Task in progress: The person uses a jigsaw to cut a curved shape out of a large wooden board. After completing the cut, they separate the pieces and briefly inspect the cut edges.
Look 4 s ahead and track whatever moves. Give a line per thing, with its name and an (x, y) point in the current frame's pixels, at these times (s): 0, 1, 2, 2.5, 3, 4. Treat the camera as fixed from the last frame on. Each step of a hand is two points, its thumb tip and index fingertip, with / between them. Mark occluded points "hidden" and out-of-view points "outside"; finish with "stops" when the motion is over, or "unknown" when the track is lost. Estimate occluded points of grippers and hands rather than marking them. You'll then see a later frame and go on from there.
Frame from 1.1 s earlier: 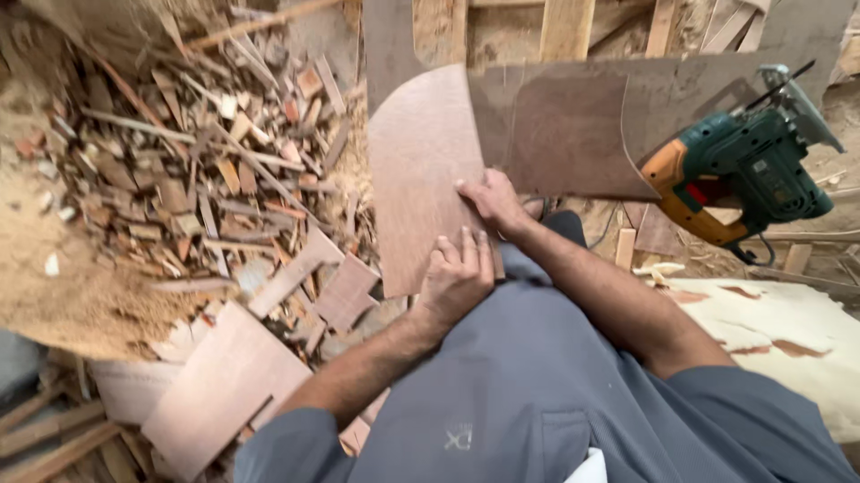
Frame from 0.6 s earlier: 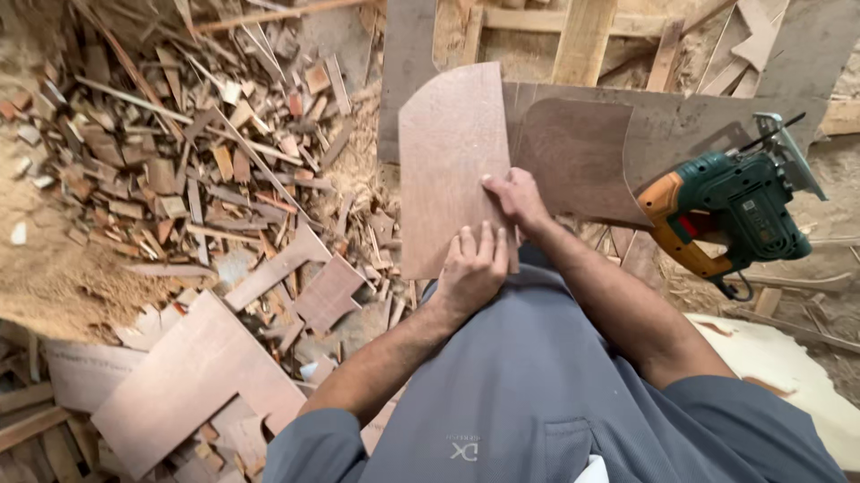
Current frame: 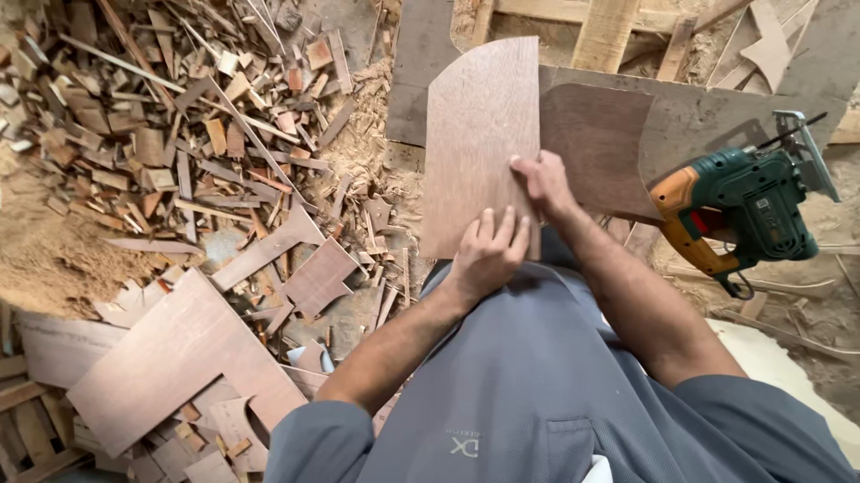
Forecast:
light plywood panel with one curved corner: (481, 148) (397, 72) (522, 16) (471, 142) (534, 14) (356, 171)
left hand: (513, 239)/(519, 216) (310, 89)/(314, 99) (516, 91)/(529, 52) (436, 231)/(446, 201) (529, 94)/(541, 55) (289, 242)/(287, 219)
right hand: (508, 157)/(508, 167) (565, 223)/(558, 232) (568, 226)/(563, 236) (568, 230)/(562, 238) (589, 227)/(585, 240) (573, 187)/(554, 208)

